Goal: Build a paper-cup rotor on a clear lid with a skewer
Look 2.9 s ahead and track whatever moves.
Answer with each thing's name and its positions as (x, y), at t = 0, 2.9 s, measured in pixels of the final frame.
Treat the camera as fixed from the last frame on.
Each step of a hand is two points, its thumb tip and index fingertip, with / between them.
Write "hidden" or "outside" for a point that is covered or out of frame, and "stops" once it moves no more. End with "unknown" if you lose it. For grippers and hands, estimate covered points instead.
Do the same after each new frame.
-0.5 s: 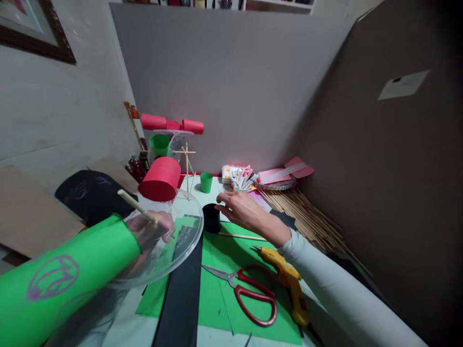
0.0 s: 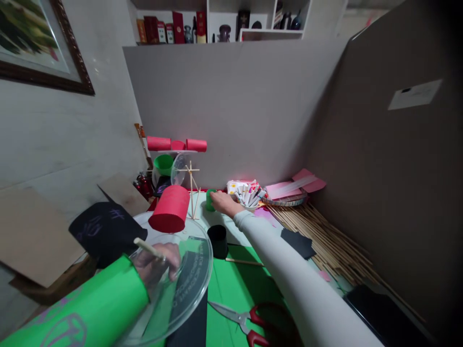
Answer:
clear lid rotor with paper cups and skewer: (159, 275) (172, 274)
small green paper cup: (211, 200) (236, 238)
right hand: (207, 205)/(209, 197) (314, 317)/(304, 289)

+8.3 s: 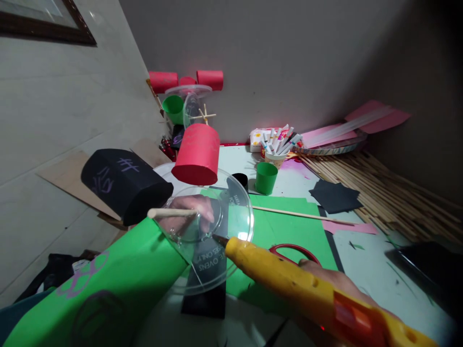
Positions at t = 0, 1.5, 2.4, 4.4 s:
clear lid rotor with paper cups and skewer: (194, 228) (184, 219) (184, 211) (182, 210)
small green paper cup: (265, 177) (265, 177) (265, 177) (281, 163)
yellow hot glue gun: (318, 299) (327, 244) (385, 267) (358, 284)
left hand: (197, 215)/(212, 224) (193, 213)/(205, 213) (186, 202)/(199, 206) (173, 200)/(187, 197)
right hand: (343, 309)/(306, 269) (355, 266)/(299, 284) (381, 273)/(408, 318) (304, 199)/(291, 195)

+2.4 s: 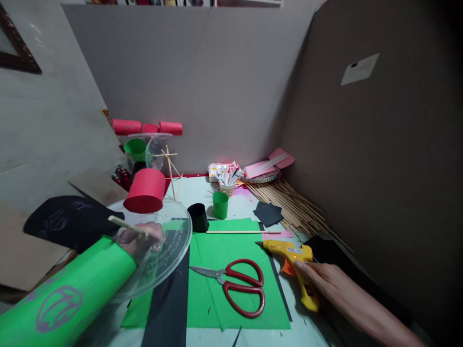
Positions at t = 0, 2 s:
yellow hot glue gun: (296, 260) (262, 270)
left hand: (148, 237)/(160, 239) (135, 237)/(149, 232)
right hand: (291, 265)/(309, 294) (235, 220)/(229, 218)

